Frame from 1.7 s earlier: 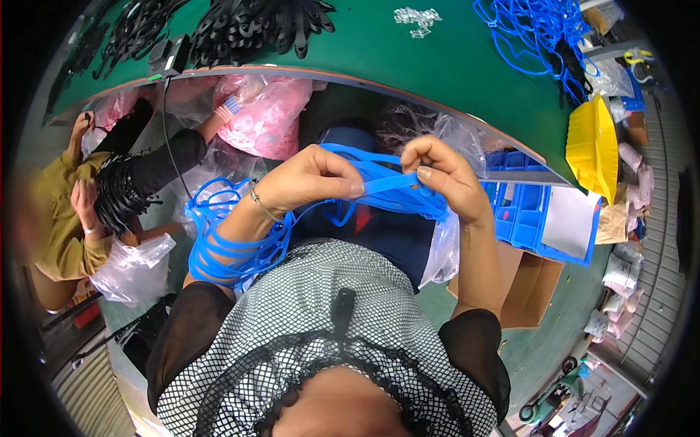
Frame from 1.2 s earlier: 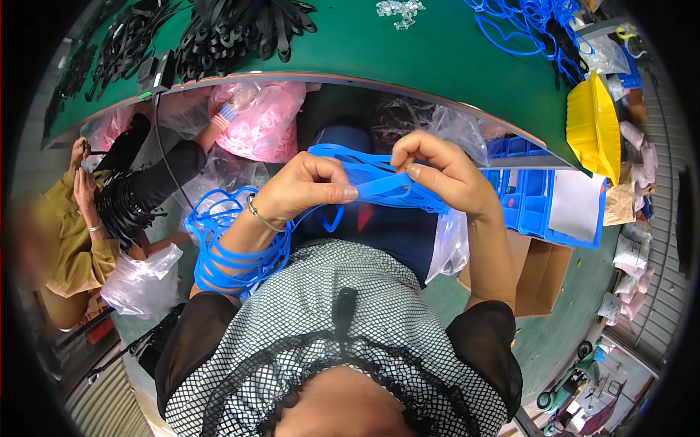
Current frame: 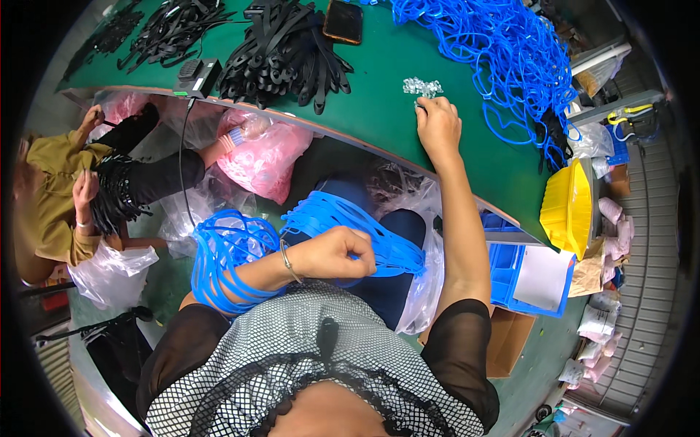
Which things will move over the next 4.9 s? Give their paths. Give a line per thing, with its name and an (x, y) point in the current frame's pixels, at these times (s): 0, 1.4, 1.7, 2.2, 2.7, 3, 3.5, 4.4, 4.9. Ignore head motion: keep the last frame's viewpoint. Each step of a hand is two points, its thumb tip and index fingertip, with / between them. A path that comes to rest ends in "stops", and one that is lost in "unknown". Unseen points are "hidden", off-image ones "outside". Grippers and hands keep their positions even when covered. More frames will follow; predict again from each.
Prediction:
blue silicone strap: (348, 273) (347, 265) (348, 269) (368, 254) (371, 250) (372, 237) (374, 233) (374, 255) (357, 248)
small clear plastic clip: (419, 103) (363, 251) (370, 255) (371, 247) (373, 246) (373, 233) (375, 230) (373, 248) (361, 240)
left hand: (365, 272)/(368, 273) (354, 253)/(353, 257) (358, 255)/(359, 261) (362, 251)/(373, 239) (365, 253)/(372, 236) (368, 235)/(374, 225) (371, 236)/(373, 230) (363, 251)/(364, 243) (357, 238)/(359, 248)
right hand: (417, 110)/(419, 102) (373, 253)/(371, 247) (374, 256)/(374, 250) (380, 244)/(375, 246) (379, 248)/(379, 248) (380, 235)/(383, 230) (380, 234)/(383, 230) (376, 235)/(379, 248) (370, 244)/(372, 240)

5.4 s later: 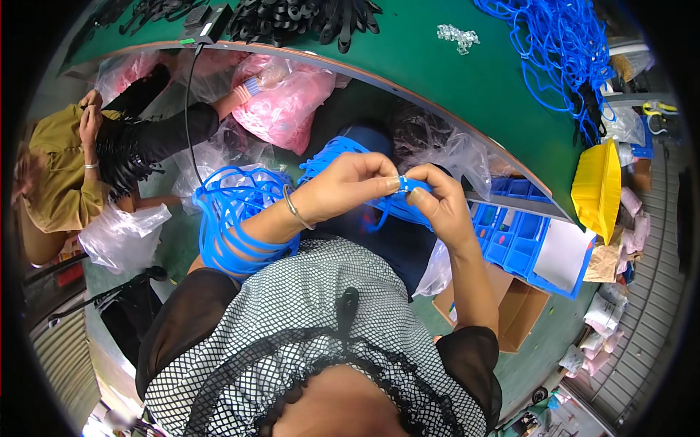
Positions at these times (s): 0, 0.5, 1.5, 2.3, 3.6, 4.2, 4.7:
blue silicone strap: (402, 190) (447, 178) (416, 146) (434, 168) (412, 168) (433, 195) (439, 200)
small clear plastic clip: (402, 184) (494, 193) hidden hidden hidden hidden hidden
left hand: (395, 182)/(396, 188) (387, 163)/(402, 177) (385, 112)/(401, 127) (410, 144)/(423, 130) (389, 132)/(394, 140) (418, 184)/(406, 191) (433, 172)/(417, 185)
right hand: (404, 193)/(405, 188) (506, 207)/(486, 185) (428, 221)/(451, 185) (421, 210)/(454, 161) (412, 202)/(429, 170) (443, 215)/(449, 200) (453, 213)/(454, 216)

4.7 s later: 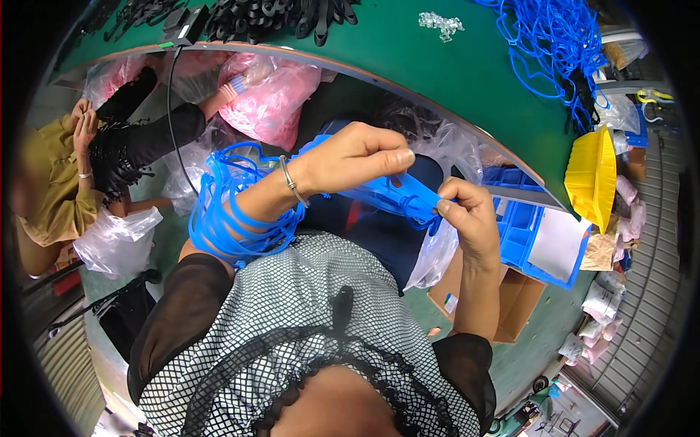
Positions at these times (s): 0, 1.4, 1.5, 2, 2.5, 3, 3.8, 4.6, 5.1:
blue silicone strap: (421, 192) (436, 177) (437, 179) (446, 186) (447, 204) (435, 210) (433, 229) (437, 206) (431, 194)
small clear plastic clip: hidden hidden hidden (463, 168) (454, 196) (448, 205) (433, 234) (430, 201) (432, 193)
left hand: (412, 164)/(397, 177) (442, 48)/(439, 43) (439, 51)/(440, 46) (460, 167)/(463, 162) (443, 192)/(453, 186) (436, 203)/(446, 200) (427, 227)/(426, 232) (427, 201)/(423, 211) (423, 194)/(417, 198)
right hand: (438, 206)/(438, 209) (453, 196)/(453, 195) (454, 196)/(454, 195) (463, 199)/(465, 196) (459, 209)/(462, 206) (456, 213)/(456, 213) (446, 226)/(447, 218) (426, 216)/(438, 195) (434, 199)/(440, 190)

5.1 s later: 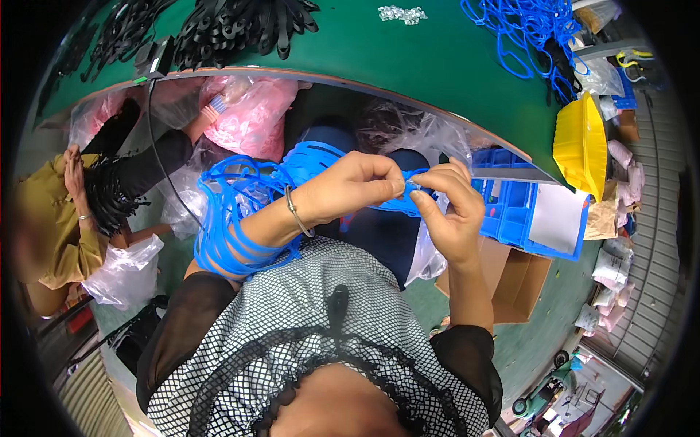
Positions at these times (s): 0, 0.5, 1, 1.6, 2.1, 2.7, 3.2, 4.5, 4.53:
blue silicone strap: (410, 188) (401, 209) (404, 198) (333, 140) hidden hidden hidden hidden hidden
blue silicone strap: hidden hidden hidden hidden hidden (403, 123) (399, 152) (404, 219) (407, 222)
small clear plastic clip: (410, 187) (404, 207) (404, 182) hidden hidden hidden hidden hidden hidden
left hand: (401, 189)/(397, 194) (396, 200)/(395, 212) (391, 181)/(390, 171) (390, 164)/(402, 168) (407, 280)/(427, 268) (400, 133)/(408, 105) (364, 145)/(364, 122) (386, 221)/(389, 214) (392, 227)/(396, 220)
right hand: (414, 192)/(418, 183) (413, 219)/(411, 206) (411, 184)/(405, 168) (317, 170)/(302, 161) (472, 43)/(479, 35) (418, 125)/(414, 115) (426, 170)/(424, 165) (426, 218)/(429, 211) (425, 220)/(427, 212)

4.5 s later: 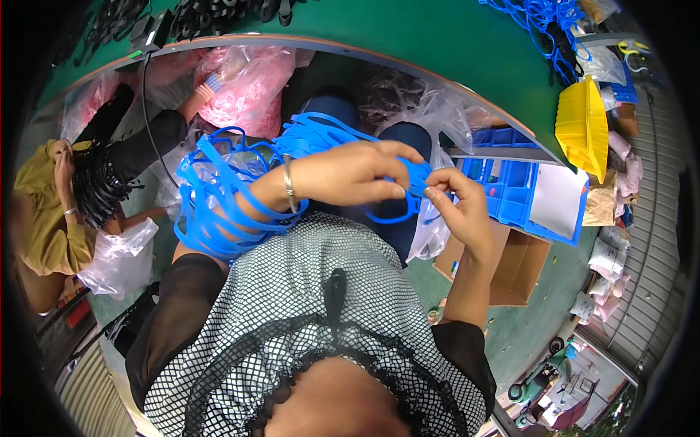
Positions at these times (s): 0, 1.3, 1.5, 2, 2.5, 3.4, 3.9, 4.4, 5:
blue silicone strap: (413, 191) (391, 176) (388, 178) (382, 167) (371, 142) (360, 141) (351, 178) (352, 192) (350, 196)
left hand: (399, 194)/(402, 188) (379, 158)/(389, 166) (378, 167)/(386, 172) (380, 156)/(384, 154) (350, 134)/(356, 142) (355, 165)/(357, 167) (371, 186)/(371, 187) stops
right hand: (431, 190)/(433, 182) (417, 175)/(409, 186) (413, 172)/(405, 181) (389, 164)/(396, 154) (400, 139)/(394, 142) (394, 111)/(385, 109) outside (417, 20)/(416, 15) (410, 20)/(407, 15)

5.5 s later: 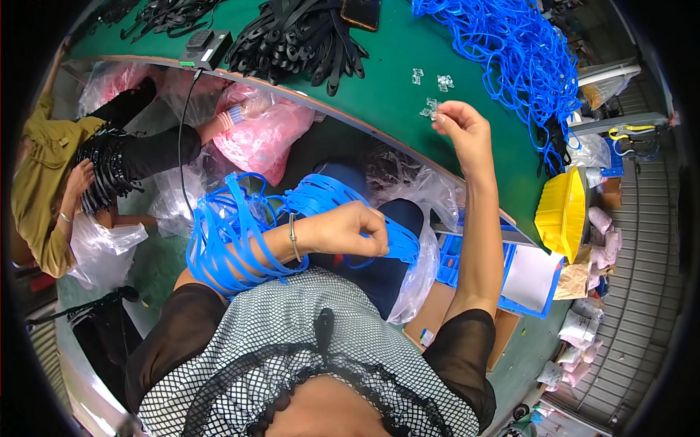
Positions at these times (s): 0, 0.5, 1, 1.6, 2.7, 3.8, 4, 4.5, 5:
blue silicone strap: (359, 260) (379, 231) (388, 239) (383, 239) (373, 255) (386, 228) (385, 224) (386, 226) (386, 237)
small clear plastic clip: (434, 116) (397, 210) (385, 228) (382, 233) (383, 248) (387, 228) (387, 224) (387, 223) (386, 236)
left hand: (379, 252)/(379, 254) (380, 233)/(376, 234) (375, 240)/(372, 239) (371, 244)/(371, 242) (373, 245)/(374, 249) (379, 234)/(387, 222) (384, 229)/(387, 218) (380, 228)/(378, 219) (378, 241)/(378, 233)
right hand: (440, 114)/(439, 109) (403, 208)/(402, 202) (393, 230)/(393, 223) (395, 236)/(389, 228) (392, 249)/(389, 244) (392, 229)/(395, 224) (392, 227)/(395, 223) (394, 230)/(398, 225) (391, 227)/(391, 237)

